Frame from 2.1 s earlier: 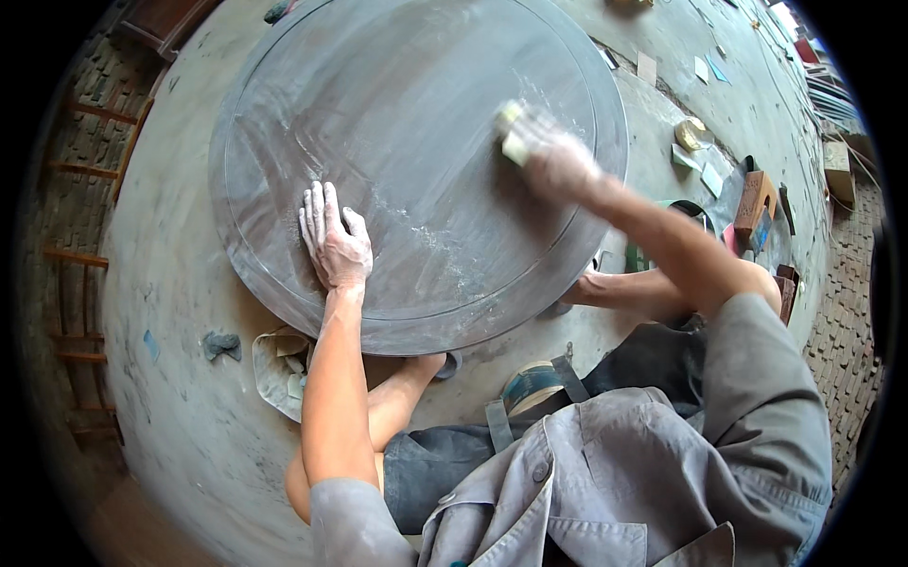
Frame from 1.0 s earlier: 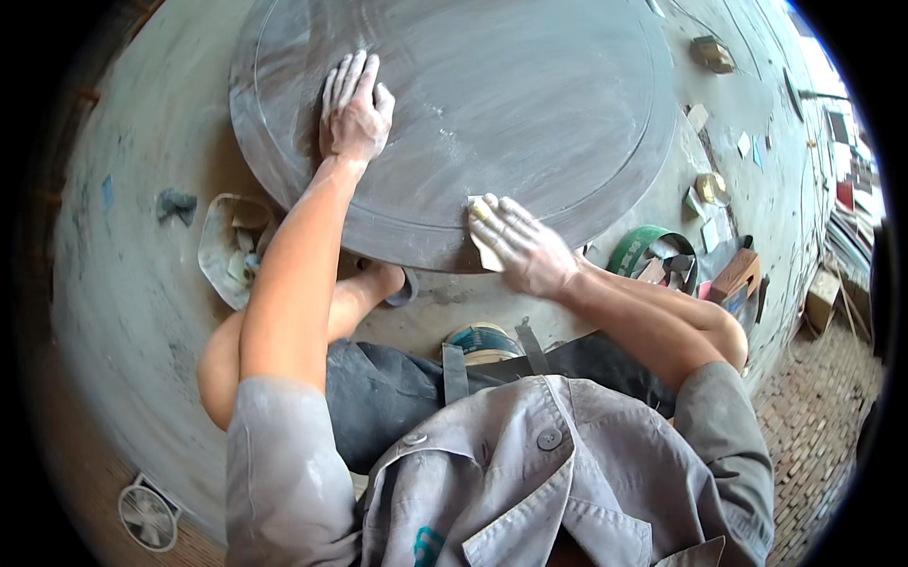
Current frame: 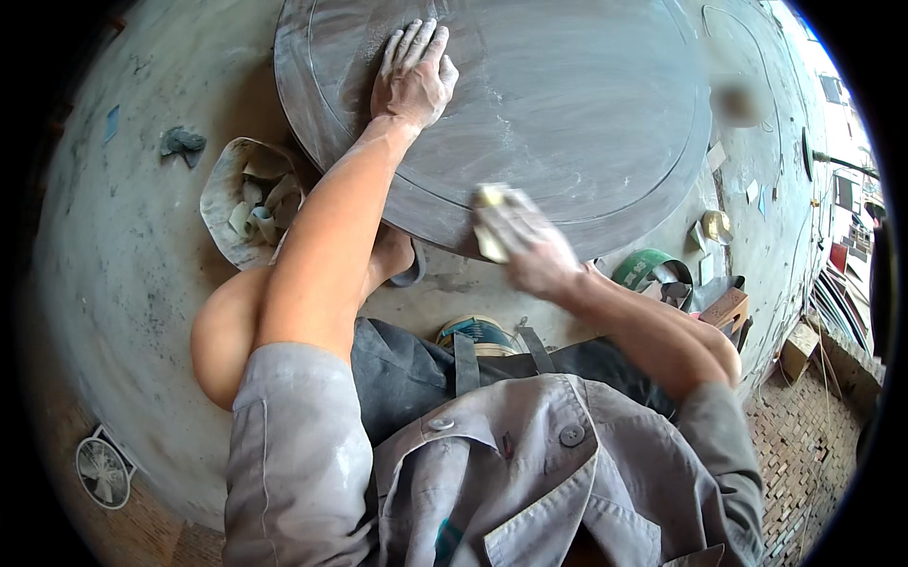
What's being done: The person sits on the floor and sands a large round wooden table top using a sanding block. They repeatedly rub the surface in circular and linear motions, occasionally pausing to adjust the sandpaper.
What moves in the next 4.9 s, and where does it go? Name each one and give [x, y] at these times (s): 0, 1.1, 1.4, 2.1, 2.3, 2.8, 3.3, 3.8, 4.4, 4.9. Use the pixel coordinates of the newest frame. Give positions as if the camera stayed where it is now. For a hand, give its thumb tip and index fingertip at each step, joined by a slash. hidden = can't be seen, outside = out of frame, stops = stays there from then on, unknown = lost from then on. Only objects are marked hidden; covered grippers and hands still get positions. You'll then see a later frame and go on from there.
pale yellow sanding block: [491, 223] [601, 215] [595, 203] [470, 203] [487, 193] [402, 202] [450, 186] [555, 163] [494, 192] [678, 141]
left hand: [440, 57]/[437, 29] [433, 57]/[433, 27] [429, 57]/[426, 29] [440, 59]/[437, 30] [439, 57]/[437, 27] [446, 60]/[445, 31] [440, 58]/[438, 29] [429, 56]/[428, 28] [428, 62]/[434, 33] [376, 111]/[356, 83]
right hand: [512, 243]/[493, 203] [586, 243]/[579, 205] [568, 244]/[559, 193] [492, 224]/[465, 186] [495, 220]/[482, 175] [432, 230]/[414, 180] [464, 211]/[448, 172] [531, 195]/[517, 150] [516, 215]/[522, 169] [684, 149]/[692, 145]

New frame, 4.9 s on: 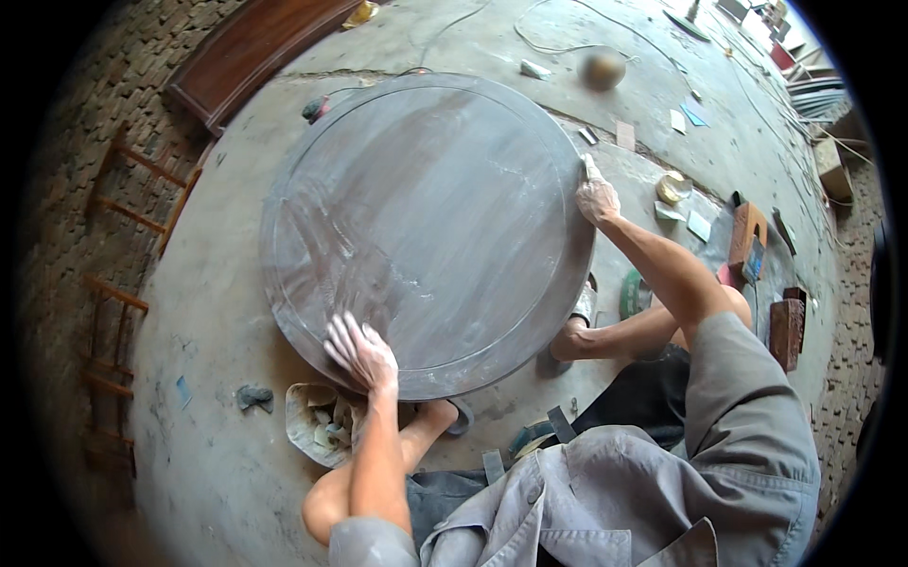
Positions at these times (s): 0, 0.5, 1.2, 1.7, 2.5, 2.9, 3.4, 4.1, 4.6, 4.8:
pale yellow sanding block: [585, 170] [616, 223] [547, 300] [508, 307] [377, 313] [364, 310] [380, 300] [380, 297] [355, 295] [374, 284]
left hand: [370, 324]/[347, 313] [338, 341]/[324, 353] [564, 320]/[553, 278] [529, 309]/[527, 280] [398, 311]/[367, 294] [384, 311]/[358, 291] [404, 294]/[376, 281] [400, 292]/[374, 283] [369, 284]/[345, 279] [381, 283]/[358, 275]
right hand: [592, 172]/[598, 160] [610, 217]/[612, 216] [566, 298]/[556, 288] [518, 299]/[525, 294] [576, 131]/[580, 111] stops

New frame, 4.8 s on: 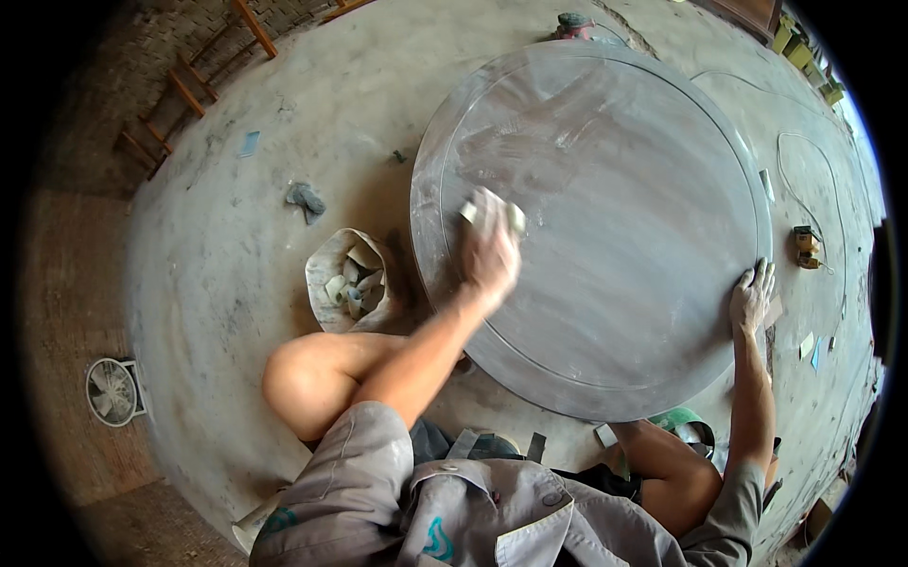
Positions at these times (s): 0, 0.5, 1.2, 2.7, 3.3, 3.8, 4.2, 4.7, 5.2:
pale yellow sanding block: [492, 215] [477, 195] [494, 193] [443, 148] [489, 158] [474, 140] [520, 158] [466, 129] [500, 137]
left hand: [499, 221]/[486, 195] [495, 197]/[476, 173] [507, 191]/[491, 168] [473, 152]/[453, 137] [508, 161]/[493, 143] [500, 145]/[479, 128] [520, 155]/[506, 140] [489, 136]/[478, 118] [521, 148]/[511, 125]

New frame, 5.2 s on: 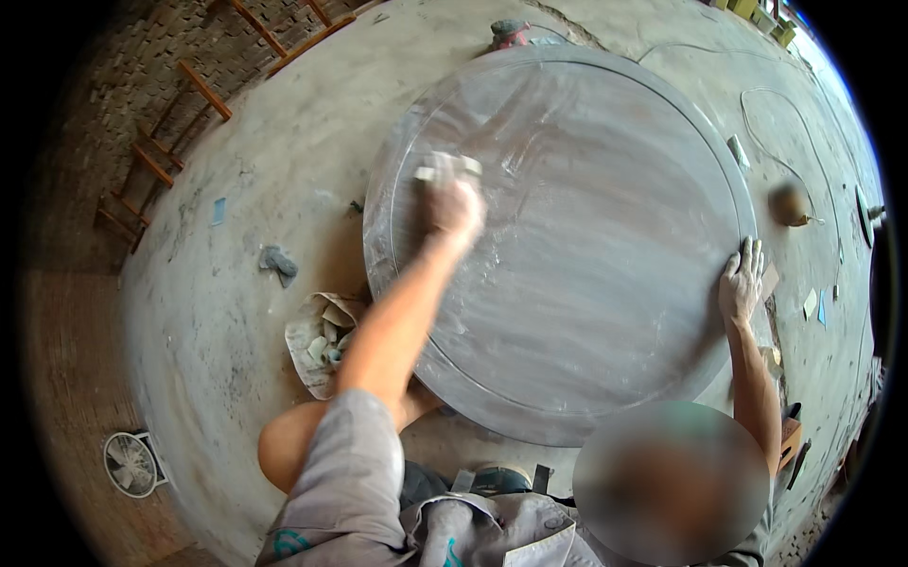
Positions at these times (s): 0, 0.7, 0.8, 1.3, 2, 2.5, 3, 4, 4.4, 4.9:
pale yellow sanding block: [448, 170] [431, 174] [509, 185] [532, 205] [538, 220] [477, 210] [435, 207] [459, 232] [428, 237] [487, 267]
left hand: [471, 177]/[458, 154] [471, 179]/[462, 159] [526, 201]/[517, 174] [537, 219]/[534, 191] [538, 226]/[535, 198] [503, 219]/[503, 194] [477, 216]/[463, 190] [473, 249]/[474, 218] [462, 251]/[464, 220] [496, 275]/[485, 245]

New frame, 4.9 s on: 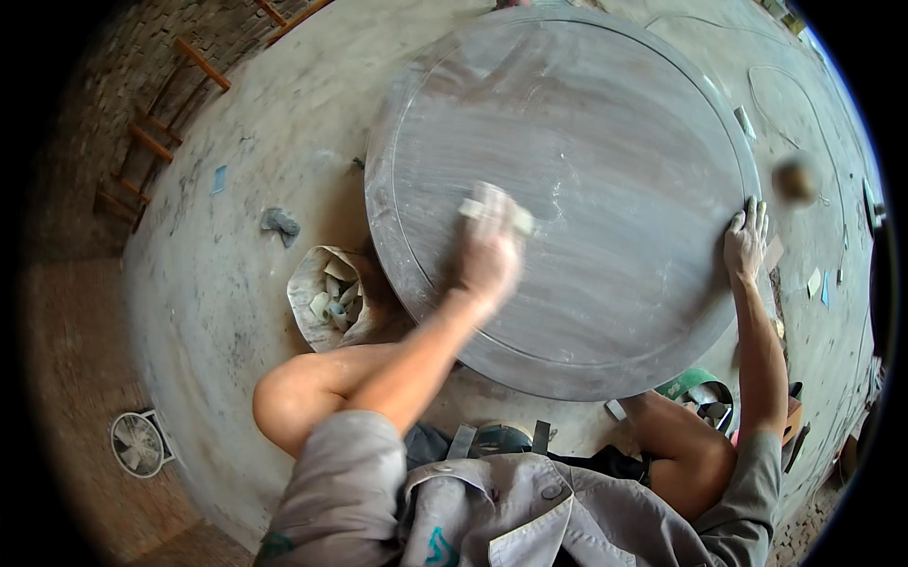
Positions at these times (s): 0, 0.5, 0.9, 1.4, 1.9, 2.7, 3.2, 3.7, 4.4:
pale yellow sanding block: [495, 214] [538, 239] [526, 241] [427, 210] [429, 197] [490, 129] [437, 111] [450, 115] [452, 111]
left hand: [503, 222]/[493, 193] [543, 248]/[542, 216] [530, 250]/[524, 214] [472, 221]/[455, 192] [464, 208]/[449, 180] [494, 127]/[479, 112] [463, 112]/[446, 98] [480, 123]/[467, 103] [490, 118]/[488, 103]

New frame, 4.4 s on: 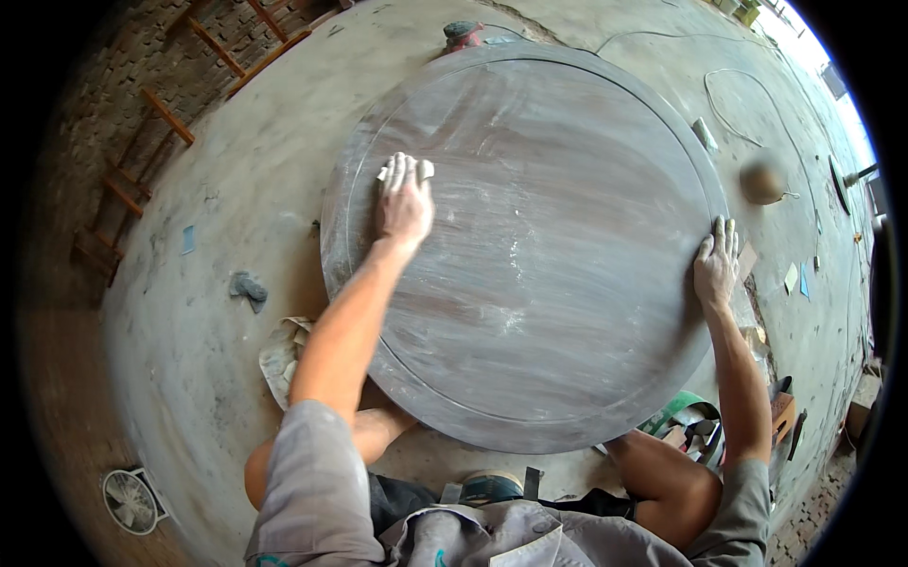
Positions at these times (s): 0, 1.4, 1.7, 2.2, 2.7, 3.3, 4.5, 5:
pale yellow sanding block: [406, 170] [567, 211] [582, 222] [574, 217] [521, 185] [391, 169] [443, 170] [528, 200]
left hand: [445, 175]/[443, 157] [559, 224]/[564, 198] [585, 234]/[588, 206] [574, 232]/[582, 206] [534, 195]/[532, 172] [441, 171]/[435, 156] [434, 174]/[422, 155] [524, 208]/[525, 181]

